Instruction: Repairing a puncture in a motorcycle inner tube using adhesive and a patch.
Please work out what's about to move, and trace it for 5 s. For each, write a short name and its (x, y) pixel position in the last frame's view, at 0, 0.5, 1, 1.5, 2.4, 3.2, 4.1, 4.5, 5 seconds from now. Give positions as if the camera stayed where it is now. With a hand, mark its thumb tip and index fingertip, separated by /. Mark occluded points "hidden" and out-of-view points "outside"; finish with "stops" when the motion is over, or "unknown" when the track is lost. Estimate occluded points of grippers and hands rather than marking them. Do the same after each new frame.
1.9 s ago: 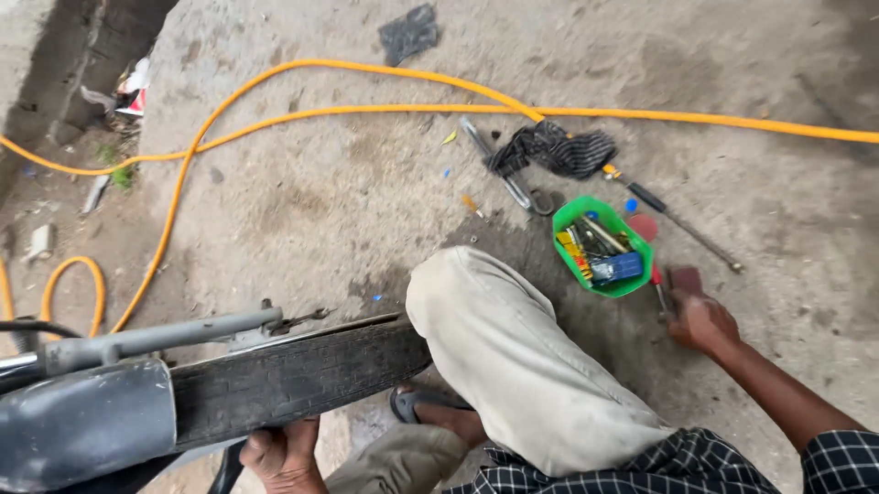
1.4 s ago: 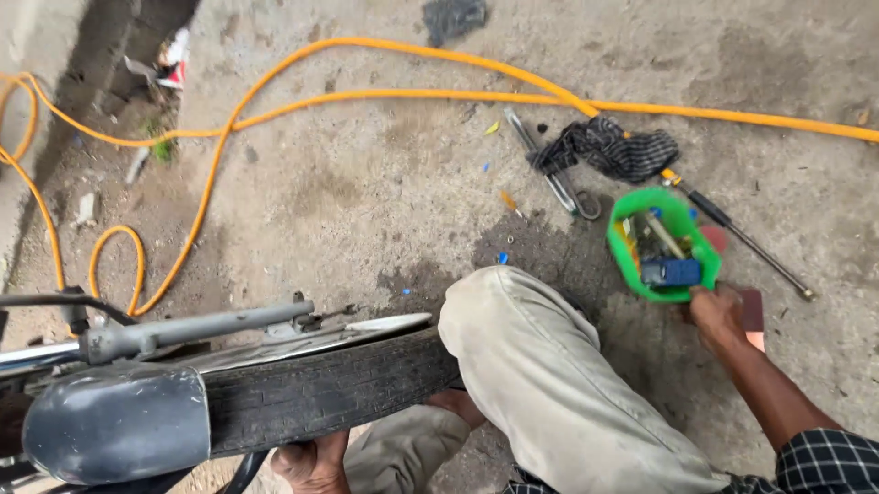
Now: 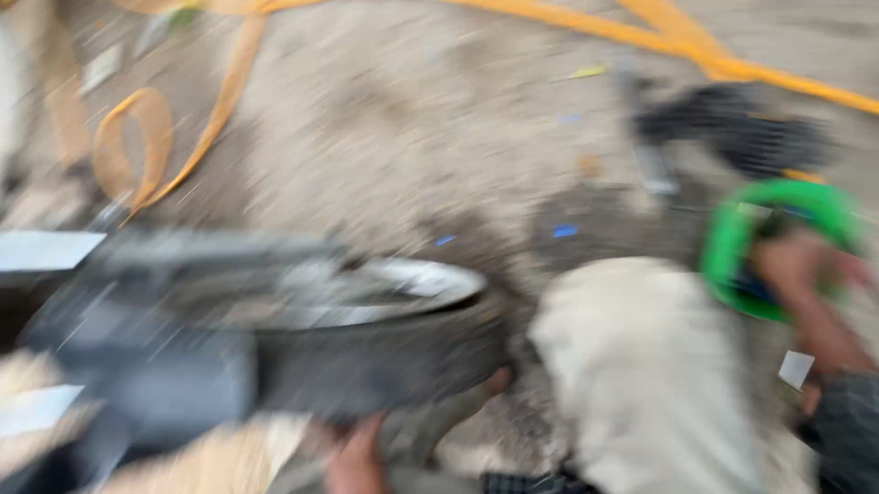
small pointed metal tool: hidden hidden hidden (443, 358) hidden (414, 369) (411, 369) (511, 334) (516, 342)
motorcycle front wheel with tyre: (364, 350) (413, 336) (403, 341) (409, 351) (406, 349) (399, 340) (398, 342) (406, 337) (409, 334)
left hand: (494, 373)/(512, 348) (384, 381)/(384, 313) (372, 400)/(370, 330) (377, 409)/(376, 339) (376, 405)/(377, 337) (375, 401)/(376, 333) (372, 399)/(376, 327) (379, 391)/(379, 328) (379, 389)/(379, 324)
right hand: (746, 231)/(768, 225) (421, 350)/(397, 324) (523, 366)/(491, 332) (478, 376)/(461, 351) (482, 362)/(467, 245) (467, 387)/(411, 371) (472, 387)/(408, 373) (560, 341)/(517, 337) (563, 344)/(518, 341)

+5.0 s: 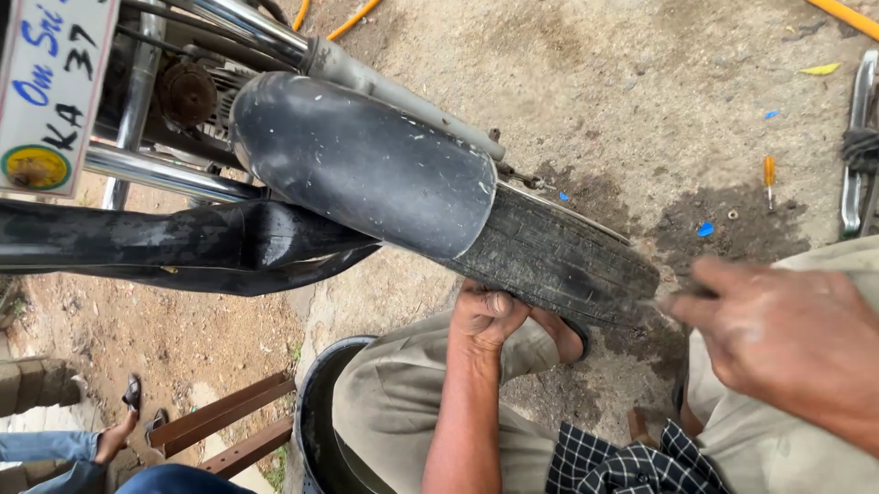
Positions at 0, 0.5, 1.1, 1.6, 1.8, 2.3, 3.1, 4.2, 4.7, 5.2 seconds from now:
small pointed metal tool: (659, 305) (620, 265) (648, 302) (616, 295) (599, 276) (591, 282) (577, 279) (574, 268) (572, 271) (570, 274)
left hand: (502, 302)/(514, 247) (503, 304)/(517, 247) (501, 305)/(514, 247) (504, 305)/(516, 248) (505, 305)/(517, 249) (509, 302)/(521, 245) (522, 308)/(527, 248) (534, 296)/(527, 272) (533, 300)/(525, 278) (534, 295)/(526, 270)
right hand: (712, 321)/(665, 303) (687, 302)/(640, 280) (676, 324)/(630, 293) (677, 317)/(629, 293) (655, 309)/(616, 278) (651, 310)/(606, 280) (618, 328)/(588, 280) (637, 286)/(579, 263) (634, 273)/(583, 262) (604, 295)/(583, 278)

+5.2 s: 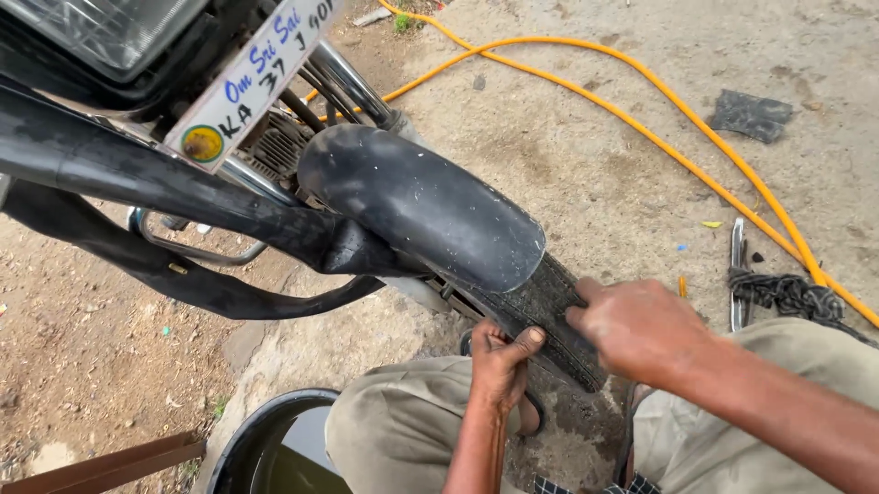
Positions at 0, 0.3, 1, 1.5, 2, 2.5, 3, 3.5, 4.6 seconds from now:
small pointed metal tool: (571, 317) (570, 318) (571, 318) (572, 318) (575, 323) (600, 326) hidden hidden hidden
motorcycle front wheel with tyre: (538, 309) (543, 313) (544, 313) (549, 317) (549, 318) (558, 311) (505, 263) (481, 245) (491, 254)
left hand: (539, 333)/(530, 315) (541, 335)/(537, 314) (543, 331)/(534, 307) (546, 339)/(534, 316) (543, 340)/(539, 318) (544, 335)/(535, 329) (558, 278)/(550, 269) (581, 226)/(565, 220) (589, 209)/(570, 223)
right hand: (599, 336)/(579, 323) (602, 325)/(574, 318) (607, 331)/(569, 311) (607, 328)/(575, 317) (608, 345)/(581, 318) (629, 342)/(614, 321) outside (740, 388)/(754, 395) (589, 219)/(625, 184)

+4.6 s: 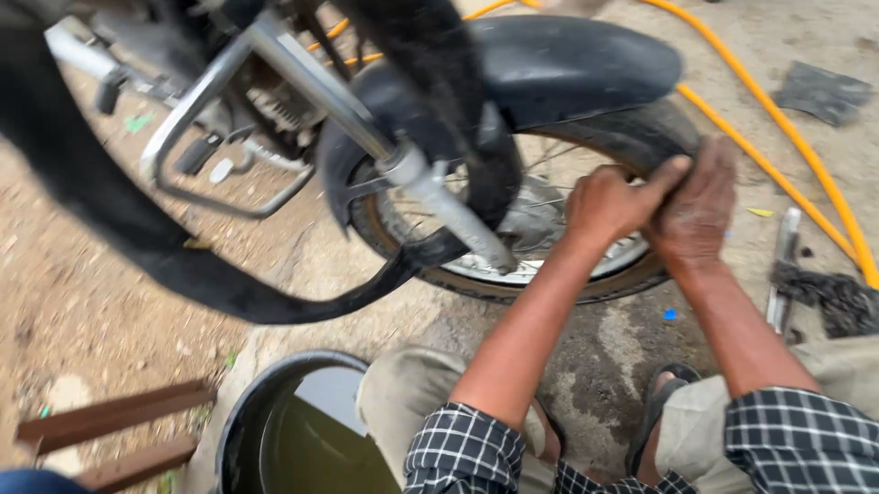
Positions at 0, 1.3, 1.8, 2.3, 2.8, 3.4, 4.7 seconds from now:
motorcycle front wheel with tyre: (529, 206) (551, 205) (551, 207) (546, 204) (540, 197) (540, 174) (545, 213)
left hand: (676, 164)/(639, 179) (493, 187)/(475, 180) (496, 170)/(482, 165) (500, 164)/(488, 161) (505, 177)/(488, 173) (532, 299)/(537, 326) (551, 301)/(552, 307)
right hand: (659, 178)/(716, 143) (665, 240)/(738, 205) (579, 293)/(624, 304) (548, 298)/(562, 304) (589, 301)/(595, 310) (627, 257)/(628, 268) (594, 297)/(592, 289)

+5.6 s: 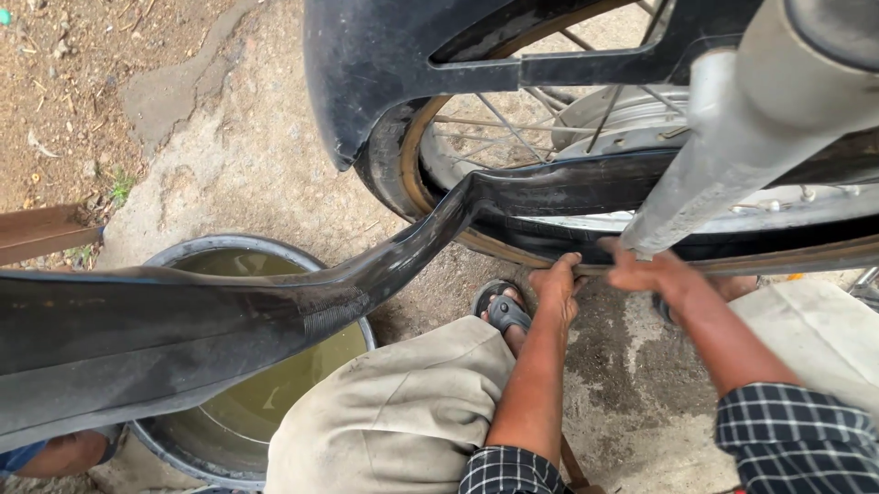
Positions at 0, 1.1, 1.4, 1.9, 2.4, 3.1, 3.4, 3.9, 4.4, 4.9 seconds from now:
motorcycle front wheel with tyre: (625, 137) (632, 139) (635, 141) (633, 136) (643, 137) (651, 139) (656, 138) (653, 140) (649, 142) (646, 144)
left hand: (576, 252)/(561, 255) (584, 265)/(576, 262) (586, 266)/(577, 258) (587, 265)/(579, 257) (590, 270)/(582, 259) stops
right hand: (617, 279)/(602, 244) (650, 237)/(626, 230) (645, 228)/(620, 232) (644, 227)/(626, 227) (649, 223)/(627, 221) (620, 275)/(617, 250) (616, 291)/(613, 251) (627, 299)/(612, 251) (637, 299)/(611, 255) (630, 298)/(605, 258)

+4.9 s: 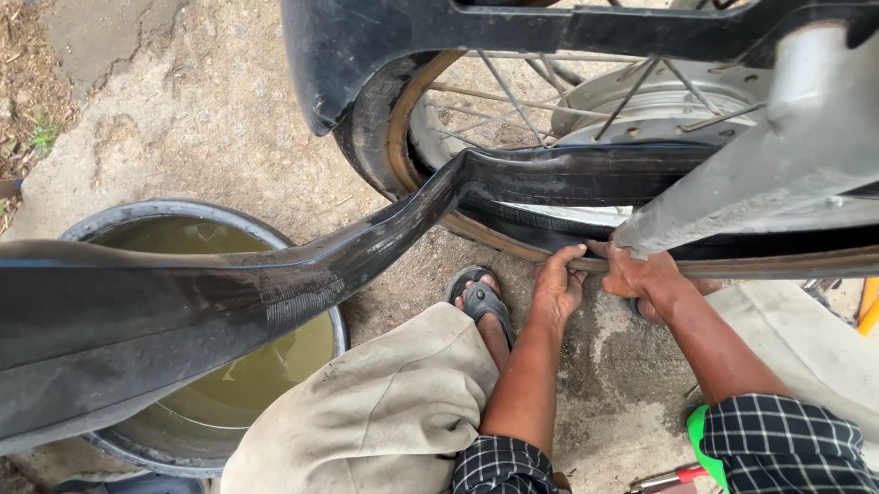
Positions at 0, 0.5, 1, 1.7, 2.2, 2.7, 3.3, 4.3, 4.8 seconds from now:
motorcycle front wheel with tyre: (646, 121) (634, 130) (630, 118) outside outside outside outside (641, 21) (644, 61)
left hand: (582, 248)/(573, 241) (575, 246)/(566, 245) (558, 227)/(561, 251) (551, 216)/(559, 230) (514, 246)/(497, 220) (350, 236)/(316, 150) (421, 233)/(385, 149) (532, 159)/(521, 191) (537, 207)/(530, 213)
right hand: (614, 278)/(591, 237) (616, 271)/(601, 241) (630, 256)/(622, 234) (708, 318)/(682, 300) (546, 224)/(551, 225) (286, 248)/(277, 230) (352, 238)/(352, 229) (629, 175)/(624, 198) (620, 207)/(618, 215)

